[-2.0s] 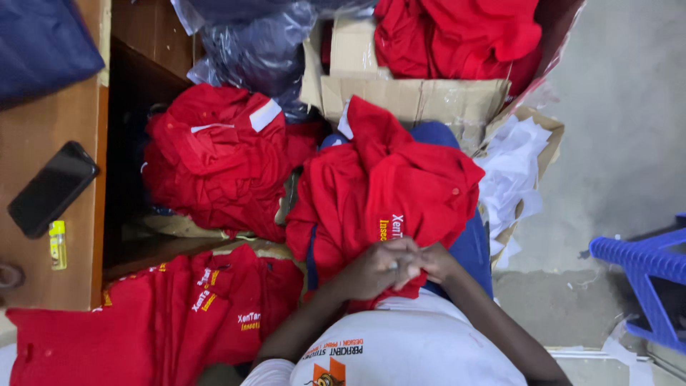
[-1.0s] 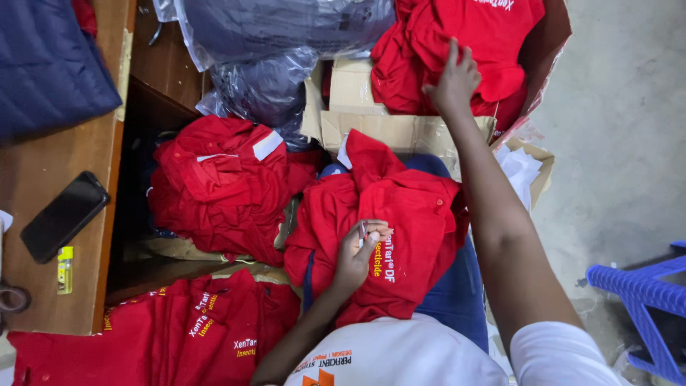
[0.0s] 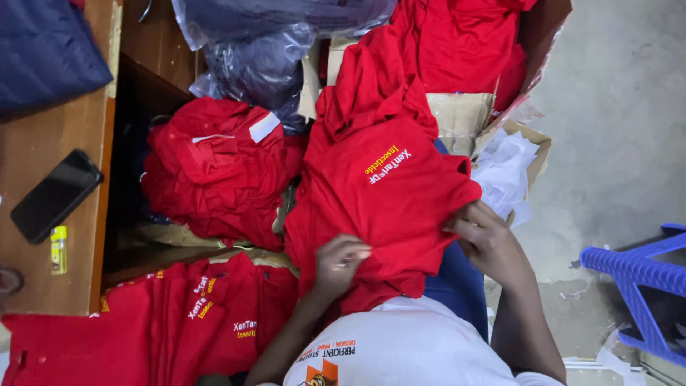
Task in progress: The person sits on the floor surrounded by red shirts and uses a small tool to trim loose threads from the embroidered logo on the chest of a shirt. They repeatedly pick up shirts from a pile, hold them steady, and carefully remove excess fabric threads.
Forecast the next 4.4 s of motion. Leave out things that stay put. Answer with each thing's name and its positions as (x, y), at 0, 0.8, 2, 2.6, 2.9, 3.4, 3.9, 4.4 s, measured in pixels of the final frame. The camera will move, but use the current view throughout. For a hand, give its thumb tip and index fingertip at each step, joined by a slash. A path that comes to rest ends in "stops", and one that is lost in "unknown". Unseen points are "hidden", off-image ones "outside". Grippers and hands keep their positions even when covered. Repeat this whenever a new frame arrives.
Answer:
red polo shirt with embroidered logo: (383, 172) (394, 190) (387, 184) stops
small metal thread snips: hidden (402, 308) (392, 240) stops
left hand: (369, 252)/(370, 248) (422, 338)/(426, 334) (391, 246)/(396, 232) stops
right hand: (460, 230)/(452, 232) (435, 235)/(411, 224) (419, 246)/(429, 220) (418, 248)/(428, 222) stops

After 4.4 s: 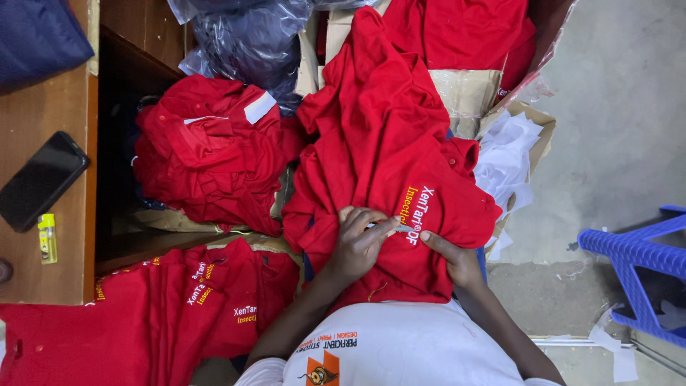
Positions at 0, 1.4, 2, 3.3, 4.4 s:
left hand: (391, 230)/(398, 221) (393, 243)/(397, 226) (392, 244)/(396, 227) (388, 238)/(392, 224) (394, 235)/(399, 220)
right hand: (420, 234)/(429, 209) (416, 238)/(425, 210) (418, 240)/(426, 212) (416, 241)/(424, 213) (427, 223)/(440, 196)

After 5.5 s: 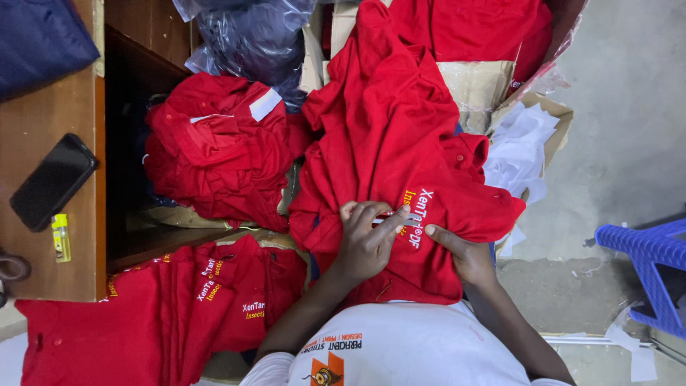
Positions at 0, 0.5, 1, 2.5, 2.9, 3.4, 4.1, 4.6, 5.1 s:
small metal thread snips: (393, 220) (392, 217) (391, 217) (404, 222) stops
right hand: (419, 229)/(435, 201) (414, 232)/(428, 205) (415, 230)/(428, 204) (421, 235)/(433, 211) (425, 235)/(435, 214) (426, 238)/(434, 217) (419, 234)/(426, 211) stops

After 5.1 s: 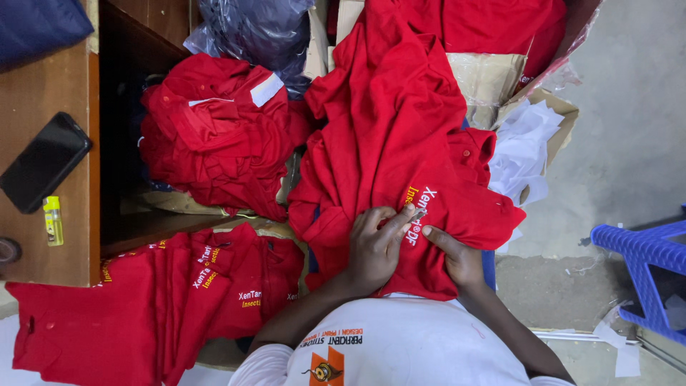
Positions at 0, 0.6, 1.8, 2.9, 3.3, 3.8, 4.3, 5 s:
small metal thread snips: (413, 217) (413, 216) (413, 215) (405, 215) (408, 204) stops
left hand: (405, 225)/(412, 208) (406, 225)/(413, 205) (404, 227)/(411, 206) (400, 221)/(411, 206) (399, 212)/(408, 192) (400, 212)/(408, 193) (399, 212)/(409, 194) (396, 208)/(406, 193)
right hand: (422, 231)/(431, 207) (422, 233)/(430, 213) (424, 234)/(433, 209) (418, 230)/(425, 210) (417, 235)/(424, 212) (427, 243)/(429, 216) (429, 243)/(430, 216) (424, 243)/(426, 221)

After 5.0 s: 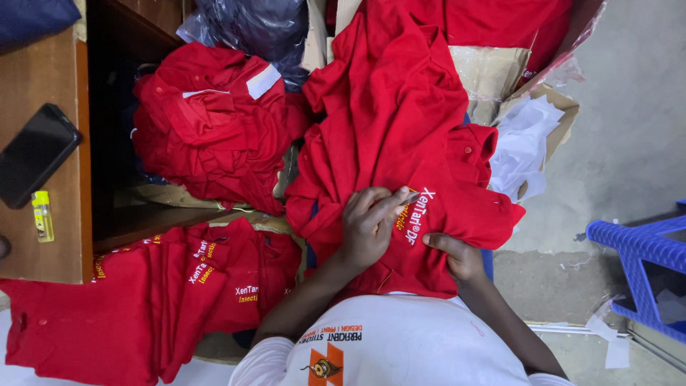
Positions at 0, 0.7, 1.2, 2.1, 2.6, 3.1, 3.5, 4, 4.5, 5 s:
small metal thread snips: (405, 199) (398, 199) (411, 224) (401, 231) stops
left hand: (396, 206)/(407, 191) (401, 200)/(405, 179) (409, 233)/(412, 215) (401, 240)/(406, 220) stops
right hand: (424, 241)/(425, 218) (399, 236)/(406, 215) (448, 242)/(447, 218) (451, 246)/(448, 231) (452, 250)/(452, 230) (451, 248)/(449, 233) (453, 249)/(449, 236) (446, 249)/(441, 241) stops

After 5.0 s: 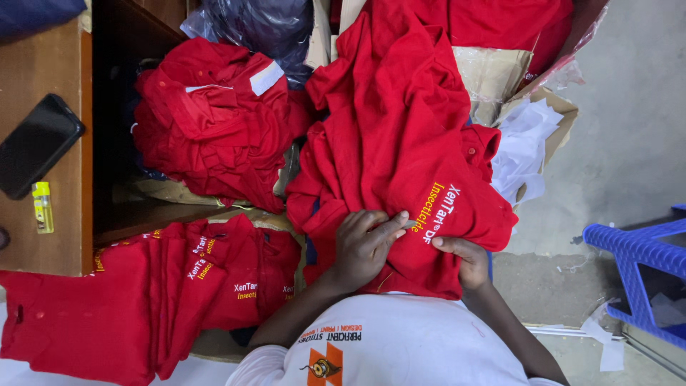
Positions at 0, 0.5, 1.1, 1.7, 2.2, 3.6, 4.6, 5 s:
right hand: (447, 247)/(442, 239) (447, 246)/(443, 240) (449, 246)/(445, 238) (452, 245)/(446, 236) (451, 248)/(445, 238) (439, 250)/(441, 222) (436, 250)/(437, 223) (444, 254)/(442, 235)

